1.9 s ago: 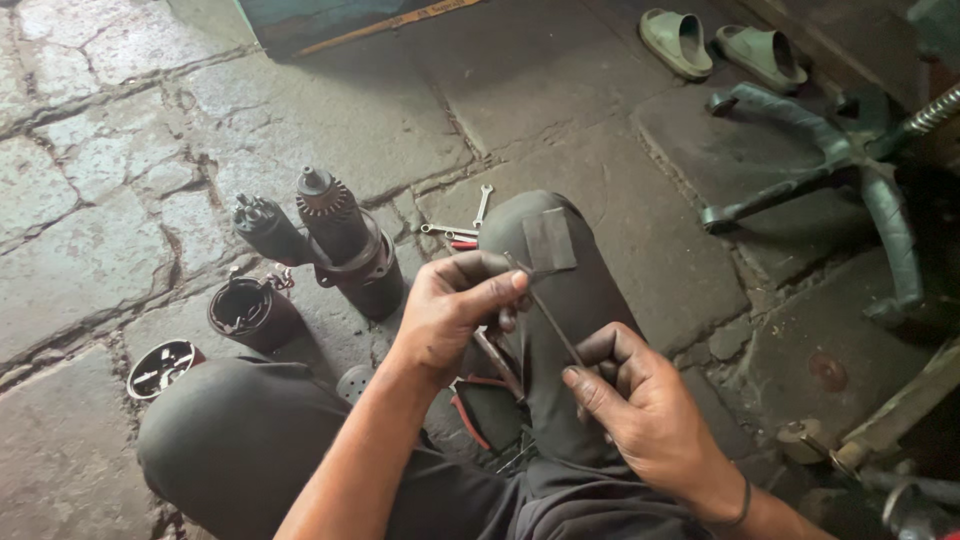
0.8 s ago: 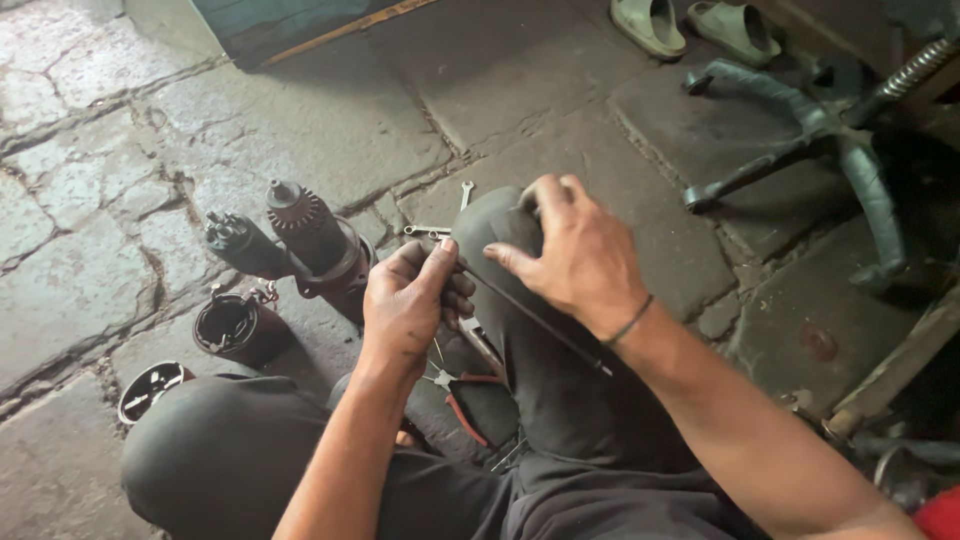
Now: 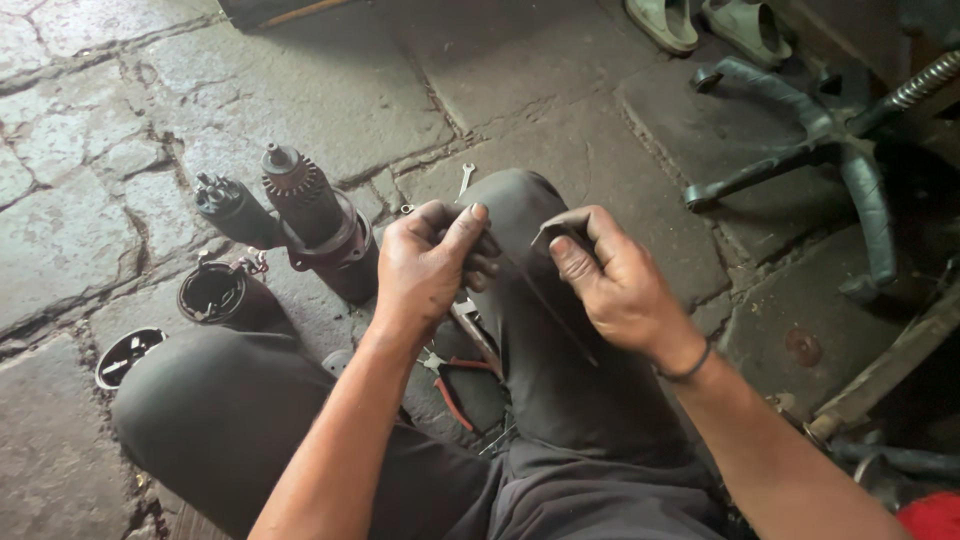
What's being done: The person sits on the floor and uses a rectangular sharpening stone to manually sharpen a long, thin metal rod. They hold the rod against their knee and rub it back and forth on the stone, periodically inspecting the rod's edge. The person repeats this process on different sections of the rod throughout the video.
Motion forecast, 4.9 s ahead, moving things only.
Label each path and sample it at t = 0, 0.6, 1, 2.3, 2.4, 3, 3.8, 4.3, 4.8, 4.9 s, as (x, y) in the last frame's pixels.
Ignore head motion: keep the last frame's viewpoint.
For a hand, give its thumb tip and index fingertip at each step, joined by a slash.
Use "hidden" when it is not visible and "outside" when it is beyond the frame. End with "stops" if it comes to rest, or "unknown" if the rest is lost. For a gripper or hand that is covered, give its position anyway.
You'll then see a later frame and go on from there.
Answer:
long thin metal rod: (528, 283) (542, 297) (537, 298) (527, 300) (528, 302) (536, 315) (520, 297) (533, 281) (524, 267) (495, 255)
dark flat rectangular sharpening piece: (564, 233) (534, 241) (539, 250) (556, 305) (551, 299) (545, 288) (564, 370) (607, 337) (585, 322) (578, 345)
left hand: (480, 210)/(483, 229) (489, 216)/(497, 222) (488, 214)/(493, 231) (486, 218)/(488, 230) (489, 221)/(491, 233) (500, 226)/(493, 238) (487, 213)/(483, 228) (458, 196)/(465, 215) (503, 238)/(510, 243) (499, 257)/(508, 264)
right hand: (558, 248)/(558, 236) (533, 251)/(534, 234) (530, 265)/(535, 251) (548, 325)/(551, 304) (546, 320)/(547, 299) (535, 309)/(542, 284) (569, 376)/(563, 362) (608, 333)/(597, 332) (569, 331)/(581, 330) (557, 356)/(574, 345)

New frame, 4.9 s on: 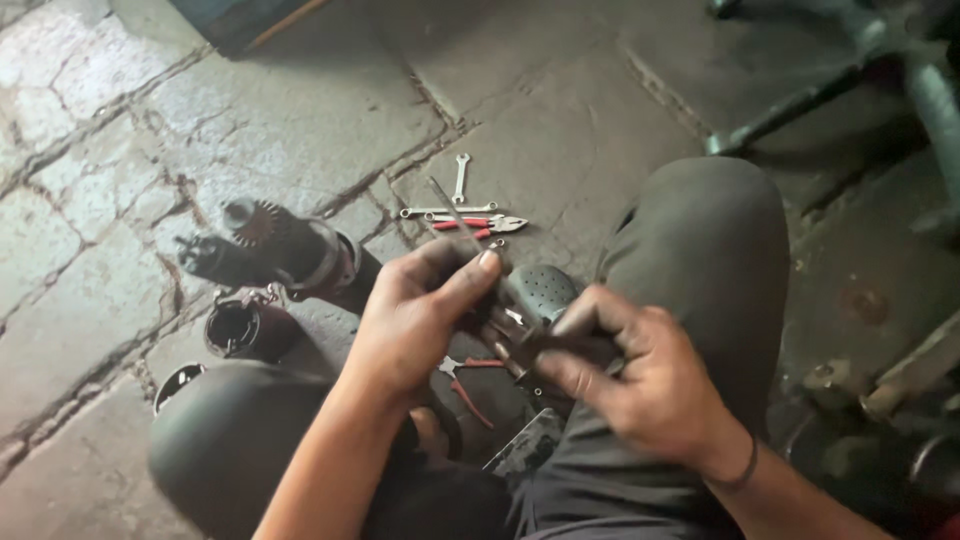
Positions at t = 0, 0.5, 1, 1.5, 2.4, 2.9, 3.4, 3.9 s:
long thin metal rod: (487, 258) (368, 283) (555, 308) (612, 244) (616, 269) (621, 265) (616, 260) (626, 275)
dark flat rectangular sharpening piece: (570, 353) (629, 344) (687, 326) (703, 227) (656, 276) (663, 285) (667, 290) (695, 278)
left hand: (492, 260)/(501, 267) (357, 264)/(390, 274) (551, 311)/(563, 275) (594, 275)/(584, 252) (602, 291)/(575, 285) (597, 288)/(565, 290) (599, 287)/(588, 277) (602, 302)/(581, 295)
right hand: (548, 363)/(566, 352) (612, 360)/(625, 353) (693, 325)/(687, 297) (687, 230)/(698, 217) (629, 285)/(670, 227) (646, 291)/(676, 238) (641, 291)/(671, 261) (672, 283)/(680, 246)

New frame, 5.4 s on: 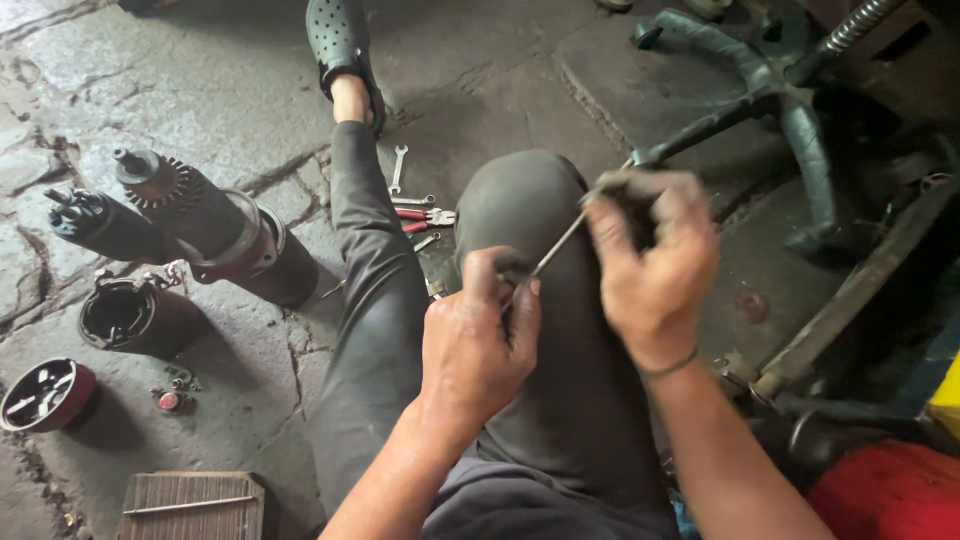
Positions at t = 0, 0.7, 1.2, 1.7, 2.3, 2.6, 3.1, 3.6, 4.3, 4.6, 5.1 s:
long thin metal rod: (552, 252) (548, 252) (537, 263) (539, 253) (544, 236) (540, 230) (539, 233) (534, 234) (534, 241) (535, 240) (546, 248)
dark flat rectangular sharpening piece: (627, 210) (603, 217) (617, 191) (581, 231) (591, 190) (605, 177) (601, 196) (602, 193) (590, 205) (605, 185) (664, 186)
left hand: (532, 281)/(509, 268) (528, 278)/(494, 285) (533, 292)/(499, 295) (524, 285)/(497, 292) (515, 256)/(491, 286) (514, 253)/(492, 284) (516, 252)/(489, 285) (509, 246)/(493, 289) (514, 250)/(494, 291) (513, 253)/(490, 296) (511, 282)/(489, 306)
right hand: (590, 195)/(610, 186) (573, 207)/(587, 198) (579, 181)/(598, 166) (548, 231)/(562, 206) (561, 186)/(572, 170) (572, 166)/(586, 157) (562, 186)/(576, 172) (563, 175)/(578, 158) (555, 197)/(563, 177) (570, 170)/(585, 149) (651, 176)/(654, 181)

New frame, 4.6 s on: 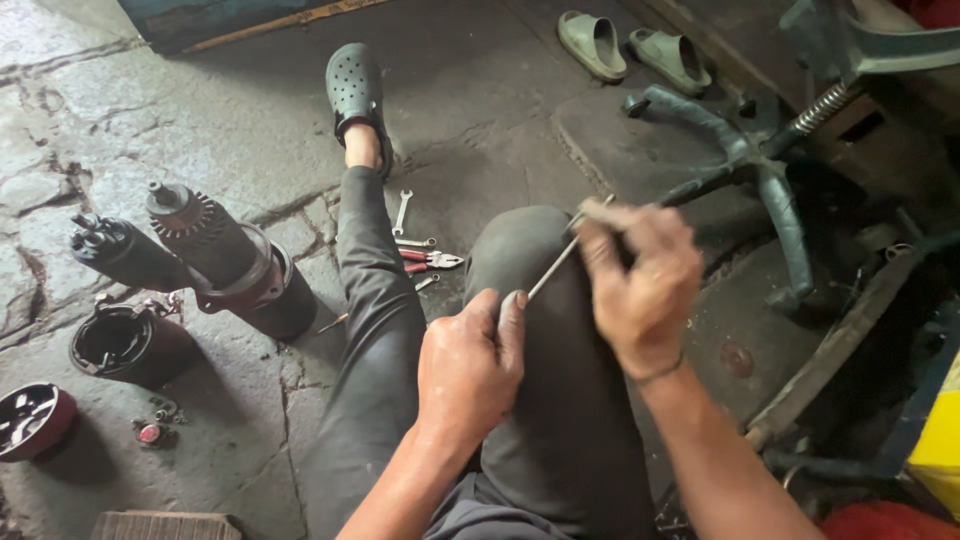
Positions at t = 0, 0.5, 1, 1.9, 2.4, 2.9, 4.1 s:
long thin metal rod: (542, 282) (551, 290) (549, 288) (542, 293) (541, 291) (536, 291) (619, 299)
dark flat rectangular sharpening piece: (607, 235) (659, 238) (626, 245) (614, 242) (610, 240) (603, 243) (631, 318)
left hand: (521, 293)/(498, 333) (518, 320)/(496, 343) (529, 324)/(511, 321) (524, 310)/(508, 329) (519, 308)/(493, 343) (520, 305)/(493, 340) (594, 345)/(577, 340)
right hand: (576, 220)/(590, 203) (648, 228)/(650, 233) (610, 240)/(620, 237) (602, 234)/(613, 226) (598, 235)/(608, 224) (588, 236)/(600, 226) (601, 317)/(582, 297)

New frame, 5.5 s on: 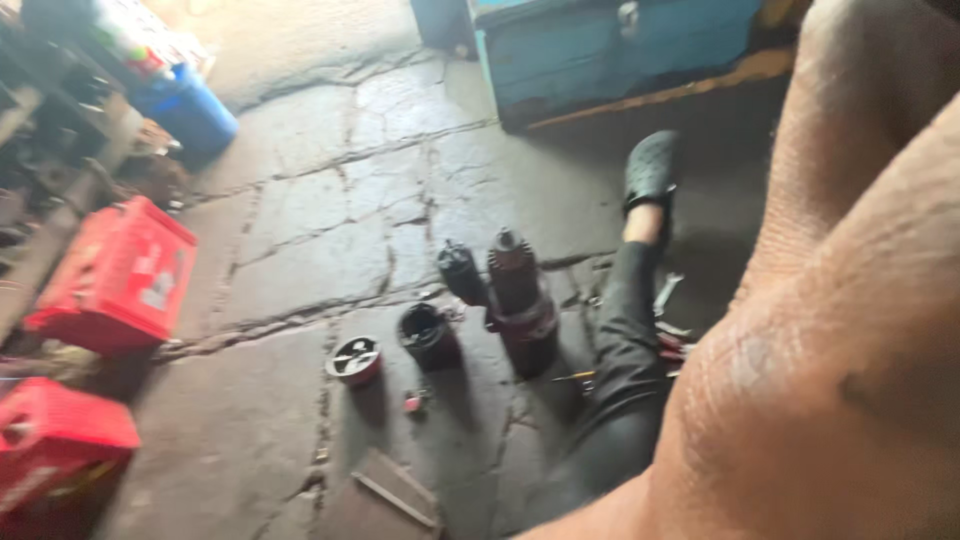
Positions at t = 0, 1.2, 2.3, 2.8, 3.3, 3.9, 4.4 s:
long thin metal rod: hidden (767, 449) hidden (780, 339) (739, 341) (733, 368) (725, 358)
dark flat rectangular sharpening piece: hidden hidden hidden (795, 362) (831, 350) (829, 362) (767, 361)
left hand: outside (907, 443)/(849, 339) (947, 489)/(895, 344) (707, 386)/(702, 371) (697, 369)/(685, 360) (703, 387)/(682, 384) (693, 381)/(677, 380)
right hand: (660, 283)/(655, 282) (759, 446)/(764, 444) (759, 418)/(756, 420) (764, 344)/(749, 333) (817, 355)/(827, 322) (784, 347)/(798, 337) (752, 347)/(767, 337)

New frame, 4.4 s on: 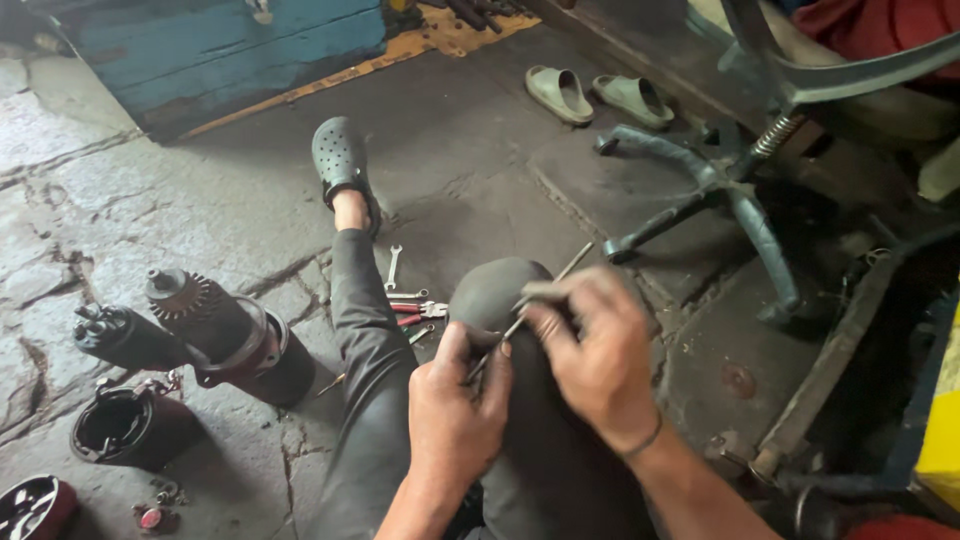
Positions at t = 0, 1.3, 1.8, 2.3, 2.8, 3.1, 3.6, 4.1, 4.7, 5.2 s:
long thin metal rod: (523, 315) (519, 321) (517, 322) (520, 333) (384, 398) (365, 427) (394, 419) (420, 403) (525, 346) (517, 343)
dark flat rectangular sharpening piece: (552, 307) (549, 307) (568, 267) (616, 313) (609, 362) (550, 384) (586, 257) (626, 338) (621, 280) (592, 275)
left hand: (505, 347)/(493, 351) (504, 354)/(483, 369) (510, 357)/(488, 371) (502, 373)/(483, 369) (371, 449)/(368, 446) (348, 483)/(343, 486) (372, 481)/(366, 482) (394, 462)/(397, 457) (506, 383)/(491, 383) (506, 370)/(488, 379)
right hand: (537, 299)/(546, 286) (533, 294)/(535, 277) (543, 268)/(543, 256) (628, 287)/(610, 279) (626, 349)/(598, 357) (561, 370)/(539, 406) (602, 233)/(588, 236) (642, 324)/(626, 324) (613, 266)/(617, 264) (565, 264)/(591, 268)

